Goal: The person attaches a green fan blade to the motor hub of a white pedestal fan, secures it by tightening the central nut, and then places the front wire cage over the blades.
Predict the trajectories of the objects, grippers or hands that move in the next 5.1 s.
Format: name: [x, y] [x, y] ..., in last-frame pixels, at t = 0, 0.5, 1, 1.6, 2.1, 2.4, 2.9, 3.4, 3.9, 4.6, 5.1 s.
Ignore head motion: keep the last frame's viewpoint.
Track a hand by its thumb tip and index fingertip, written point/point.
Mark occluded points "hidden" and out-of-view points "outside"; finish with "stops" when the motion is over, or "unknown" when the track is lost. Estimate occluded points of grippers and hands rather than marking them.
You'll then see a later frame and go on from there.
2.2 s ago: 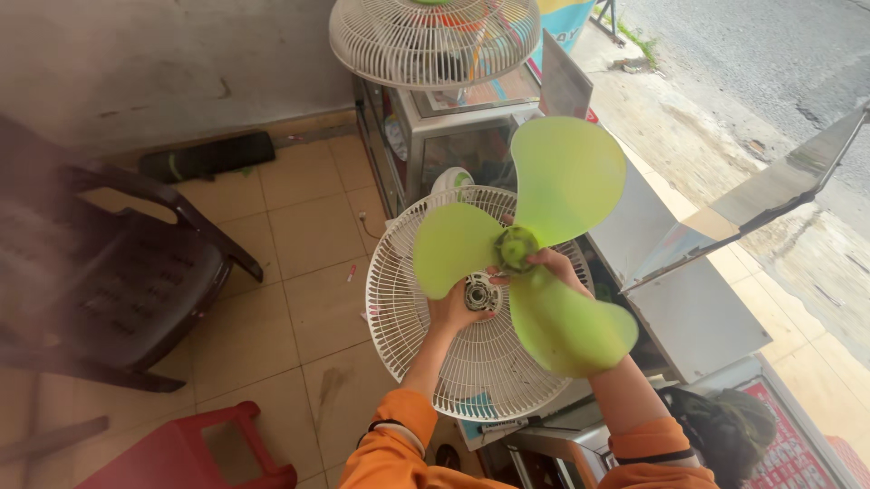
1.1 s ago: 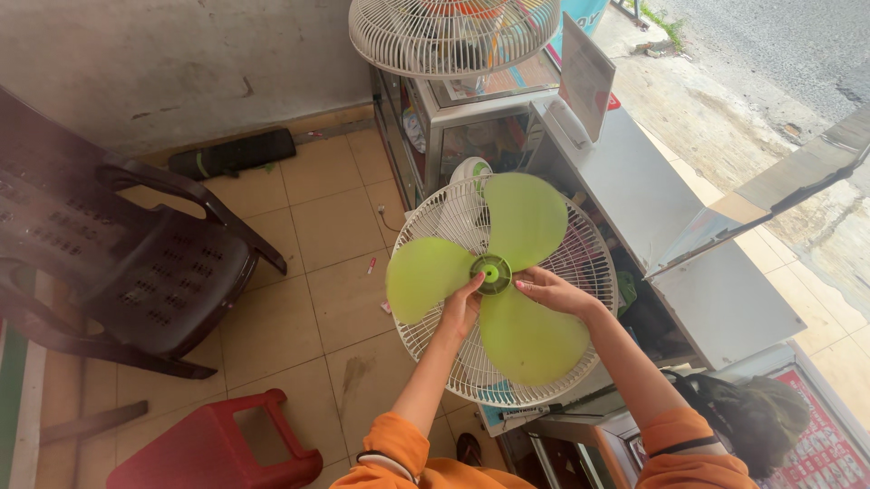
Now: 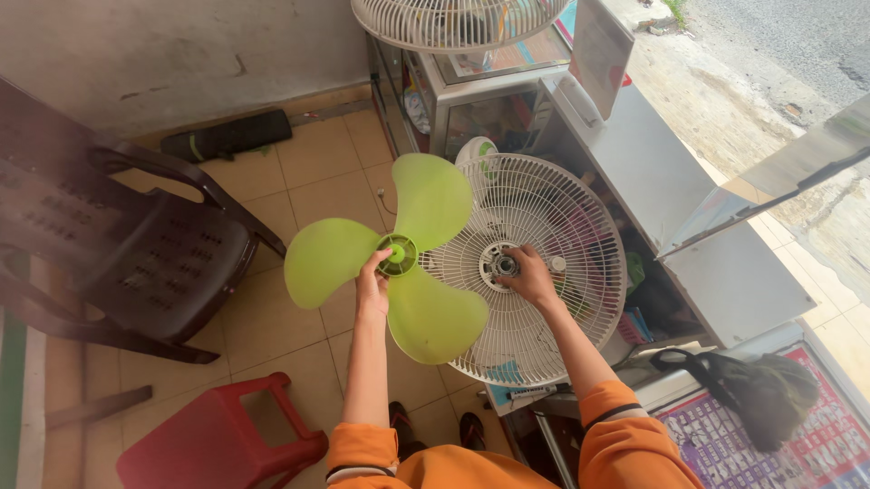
green three-blade fan propeller: [397, 254] [403, 265] [402, 270] [391, 264] [393, 261] [396, 262] [399, 262] [403, 266] [439, 268] [505, 261] [508, 266]
left hand: [386, 251]/[383, 246] [391, 259]/[392, 255] [390, 262]/[394, 261] [380, 257]/[384, 257] [382, 256]/[381, 255] [383, 257]/[383, 255] [387, 257]/[385, 255] [391, 259]/[390, 257] [437, 265]/[429, 255] [502, 256]/[497, 245] [502, 258]/[500, 248]
right hand: [497, 283]/[504, 250] [495, 280]/[504, 252] [494, 273]/[506, 248] [508, 263]/[513, 258] [506, 262]/[516, 262] [505, 267]/[512, 259] [515, 267]/[516, 266] [509, 266]/[514, 264] [551, 257]/[553, 255] [577, 259]/[574, 256] [520, 268]/[527, 263]

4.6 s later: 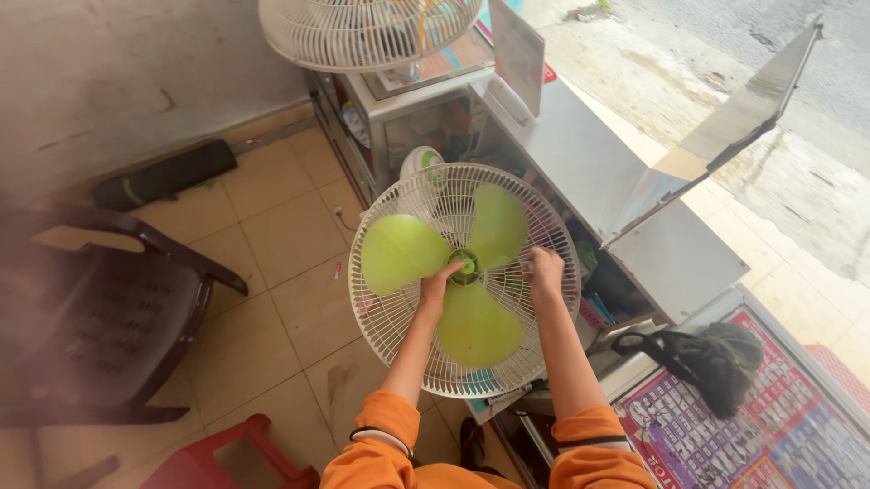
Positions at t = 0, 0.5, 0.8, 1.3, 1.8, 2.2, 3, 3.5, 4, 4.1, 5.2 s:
green three-blade fan propeller: [464, 266] [467, 271] [467, 271] [467, 270] [477, 244] [460, 250] [480, 261] [472, 259] [470, 262] [471, 266] [472, 272]
small white blade cap nut: [527, 268] hidden hidden hidden hidden hidden [496, 301] [486, 305] [485, 309] [485, 311] hidden
left hand: [459, 262]/[454, 251] [459, 264]/[457, 254] [461, 262]/[455, 258] [460, 260]/[454, 255] [475, 255]/[465, 241] [469, 267]/[463, 259] [478, 264]/[488, 239] [457, 249]/[442, 233] [471, 267]/[462, 260] [470, 269]/[463, 260] [468, 277]/[464, 259]
right hand: [533, 253]/[530, 251] [478, 271]/[485, 264] [476, 267]/[479, 260] [476, 266]/[481, 263] [488, 249]/[488, 240] [485, 261]/[477, 254] [503, 271]/[491, 277] [482, 284]/[476, 278] [489, 283]/[475, 279] [494, 285]/[480, 281] [501, 304]/[491, 300]

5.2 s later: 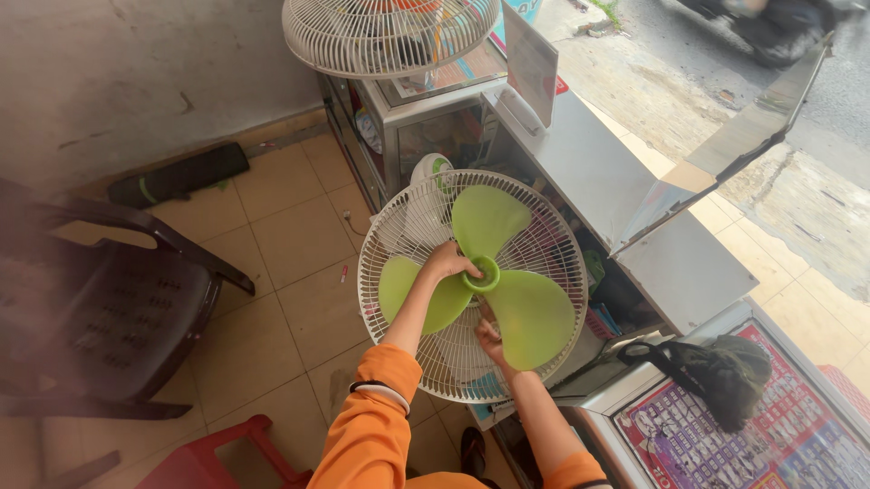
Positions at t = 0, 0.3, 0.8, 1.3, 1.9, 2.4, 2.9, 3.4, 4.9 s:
left hand: [477, 278]/[472, 260] [478, 277]/[476, 255] [478, 275]/[474, 254] [475, 272]/[472, 257] [471, 260]/[464, 237] [473, 262]/[468, 245] [455, 261]/[447, 253] [457, 290]/[470, 264] [388, 268]/[371, 267]
right hand: [509, 305]/[498, 300] [439, 347]/[436, 350] [491, 275]/[498, 266] [486, 268]/[497, 275] [481, 266]/[493, 272] [480, 264]/[492, 273] [485, 268]/[502, 256] [486, 292]/[499, 276] [495, 297]/[508, 273]

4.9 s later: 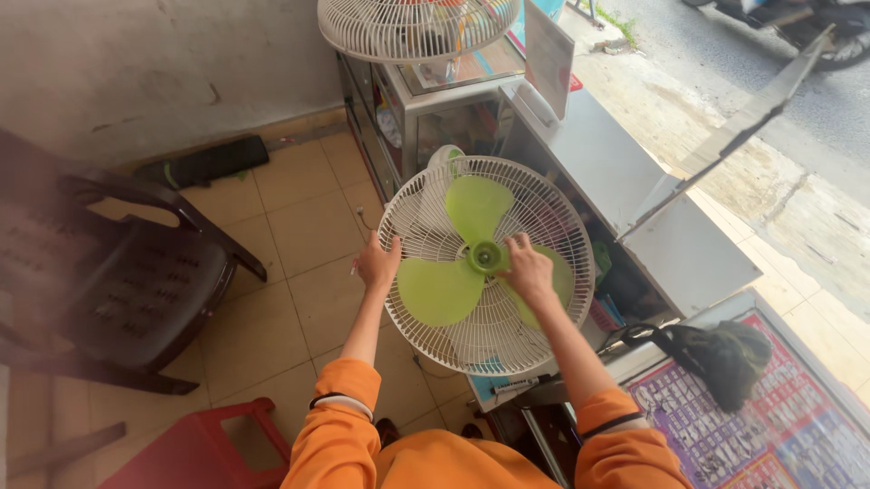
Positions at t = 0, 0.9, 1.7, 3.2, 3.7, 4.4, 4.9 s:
left hand: [396, 241]/[380, 240] [382, 229]/[386, 227] stops
right hand: [496, 273]/[511, 252] [494, 264]/[483, 227] [493, 269]/[476, 226] [493, 274]/[478, 227] [487, 241]/[518, 235] [486, 233]/[511, 254] [488, 247]/[499, 229]

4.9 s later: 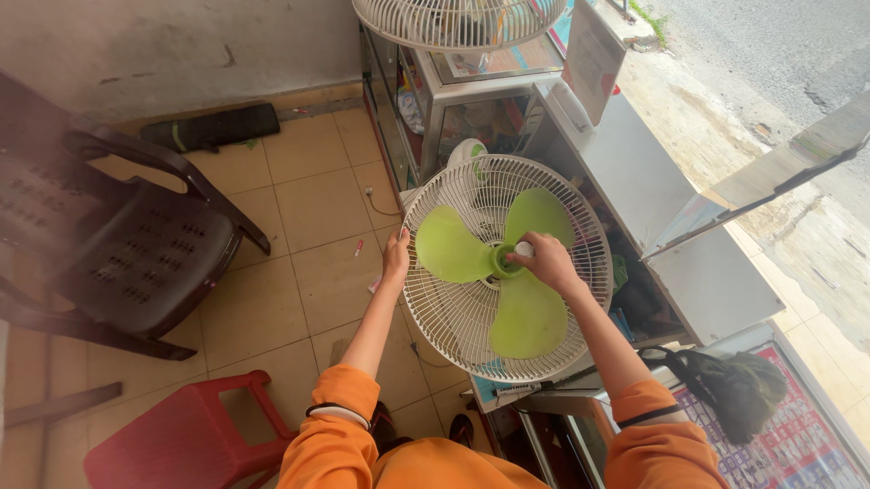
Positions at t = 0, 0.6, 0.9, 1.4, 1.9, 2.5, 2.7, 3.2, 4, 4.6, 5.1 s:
small white blade cap nut: [523, 250] [505, 257] [506, 261] [507, 262] [508, 261] [526, 249] [528, 253] [514, 256] [504, 263] stops
right hand: [510, 260]/[522, 242] [504, 268]/[502, 252] [513, 268]/[502, 258] [515, 260]/[516, 250] [509, 273]/[509, 256] [541, 252]/[522, 241] [542, 256]/[526, 245] [516, 266]/[515, 249] [511, 266]/[505, 260] [500, 262]/[517, 263] [513, 267]/[507, 255]

